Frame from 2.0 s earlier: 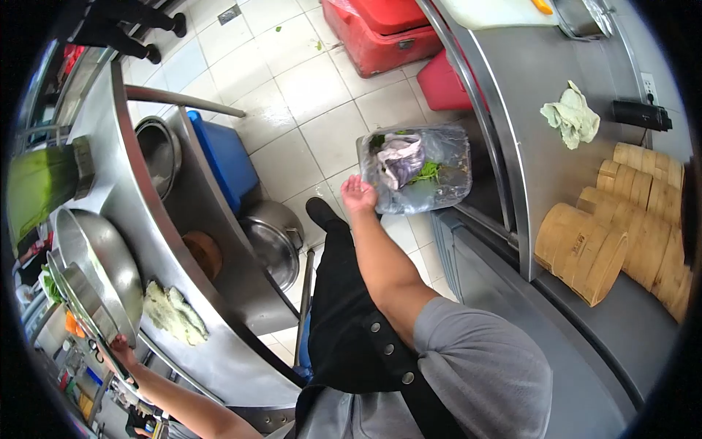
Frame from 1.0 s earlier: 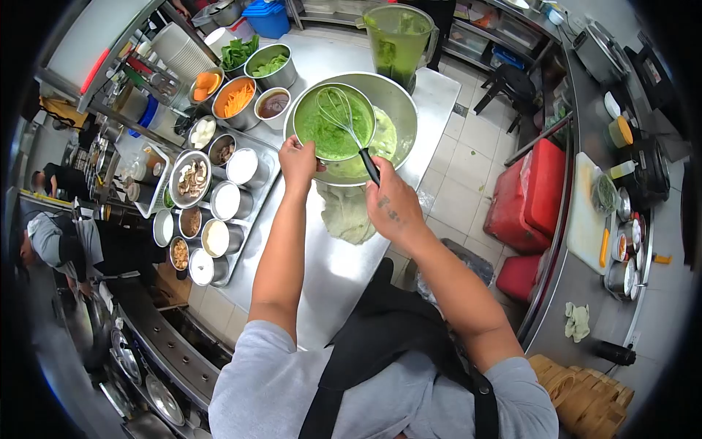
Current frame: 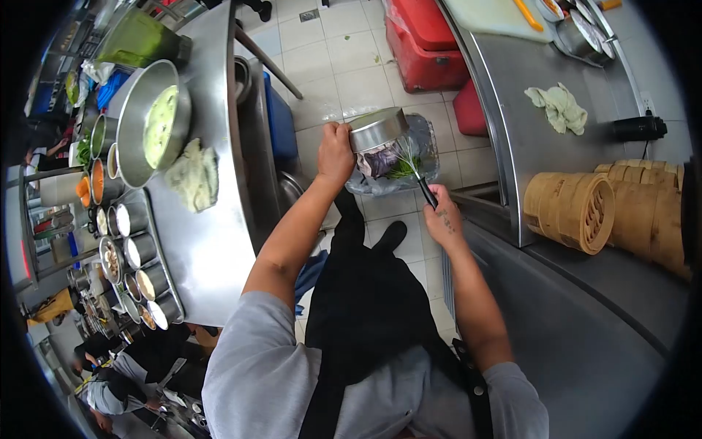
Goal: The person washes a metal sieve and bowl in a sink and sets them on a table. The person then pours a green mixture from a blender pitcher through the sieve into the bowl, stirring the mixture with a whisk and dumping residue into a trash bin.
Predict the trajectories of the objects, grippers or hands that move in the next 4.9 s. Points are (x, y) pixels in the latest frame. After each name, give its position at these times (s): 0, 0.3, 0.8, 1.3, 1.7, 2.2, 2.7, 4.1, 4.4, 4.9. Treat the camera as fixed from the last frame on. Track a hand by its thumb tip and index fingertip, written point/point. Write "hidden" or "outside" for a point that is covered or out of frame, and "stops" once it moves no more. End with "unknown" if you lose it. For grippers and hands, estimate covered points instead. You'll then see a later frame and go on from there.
round metal sieve: (377, 128) (388, 137) (387, 139) (386, 154) (388, 160) (378, 166) (383, 160) (397, 162) (403, 174) (411, 185)
black-handled wire whisk: (418, 175) (427, 182) (428, 183) (420, 161) (419, 143) (413, 154) (416, 162) (427, 170) (438, 172) (457, 169)
left hand: (346, 143)/(346, 127) (363, 144)/(364, 136) (361, 145)/(362, 136) (363, 163)/(362, 153) (368, 175)/(370, 162) (359, 174)/(368, 171) (362, 156)/(360, 161) (393, 158)/(382, 153) (398, 204)/(406, 191) (392, 230)/(408, 218)
right hand: (428, 204)/(431, 189) (437, 211)/(441, 198) (432, 210)/(437, 199) (409, 181)/(412, 190) (396, 153)/(400, 164) (391, 172)/(398, 173) (411, 179)/(416, 188) (420, 189)/(422, 197) (428, 191)/(429, 202) (436, 208)/(443, 210)

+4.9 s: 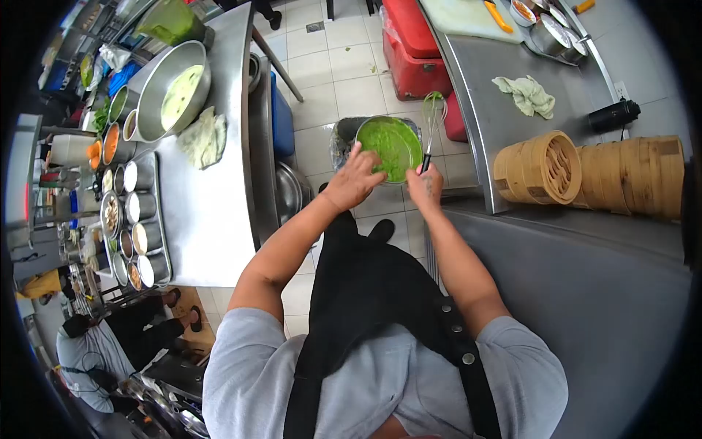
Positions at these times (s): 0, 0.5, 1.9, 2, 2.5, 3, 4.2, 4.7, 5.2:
round metal sieve: (388, 149) (352, 135) (124, 123) (122, 110) (133, 96) (141, 93) (151, 89) stops
black-handled wire whisk: (429, 138) (421, 98) (141, 75) (134, 91) (129, 99) (152, 104) (164, 103) (163, 109) (158, 108)
clear blender pitcher: (173, 22) (173, 22) (173, 22) (173, 22) (173, 22) (174, 26) (146, 28) stops
left hand: (371, 187)/(384, 174) (325, 154)/(311, 130) (122, 143)/(123, 148) (123, 123)/(124, 131) (131, 110)/(135, 115) (140, 106)/(145, 105) (135, 112)/(152, 114) (138, 117)/(155, 116) (134, 115)/(148, 118)
right hand: (412, 172)/(418, 176) (399, 140)/(409, 146) (153, 92)/(167, 90) (150, 101)/(157, 99) (135, 108)/(148, 94) outside/(184, 5) (125, 23)/(143, 3) stops

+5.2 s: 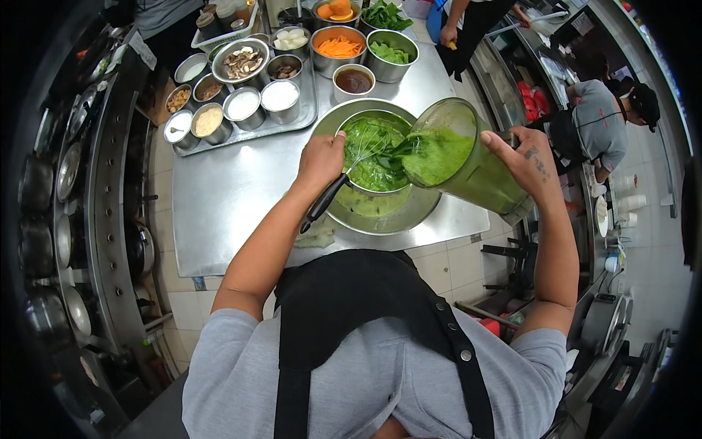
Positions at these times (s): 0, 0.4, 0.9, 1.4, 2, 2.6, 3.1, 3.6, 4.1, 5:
clear blender pitcher: (466, 158) (467, 162) (465, 162) (463, 162) (461, 158) (461, 156) (471, 142) (469, 141) (472, 146) (484, 170)
right hand: (484, 138)/(514, 157) (480, 140)/(513, 159) (476, 142)/(507, 158) (470, 143)/(502, 155) (463, 143)/(501, 151) (456, 139)/(501, 143) (439, 137)/(488, 133) (435, 139)/(487, 133) (459, 143)/(507, 138) (534, 177)/(524, 183)

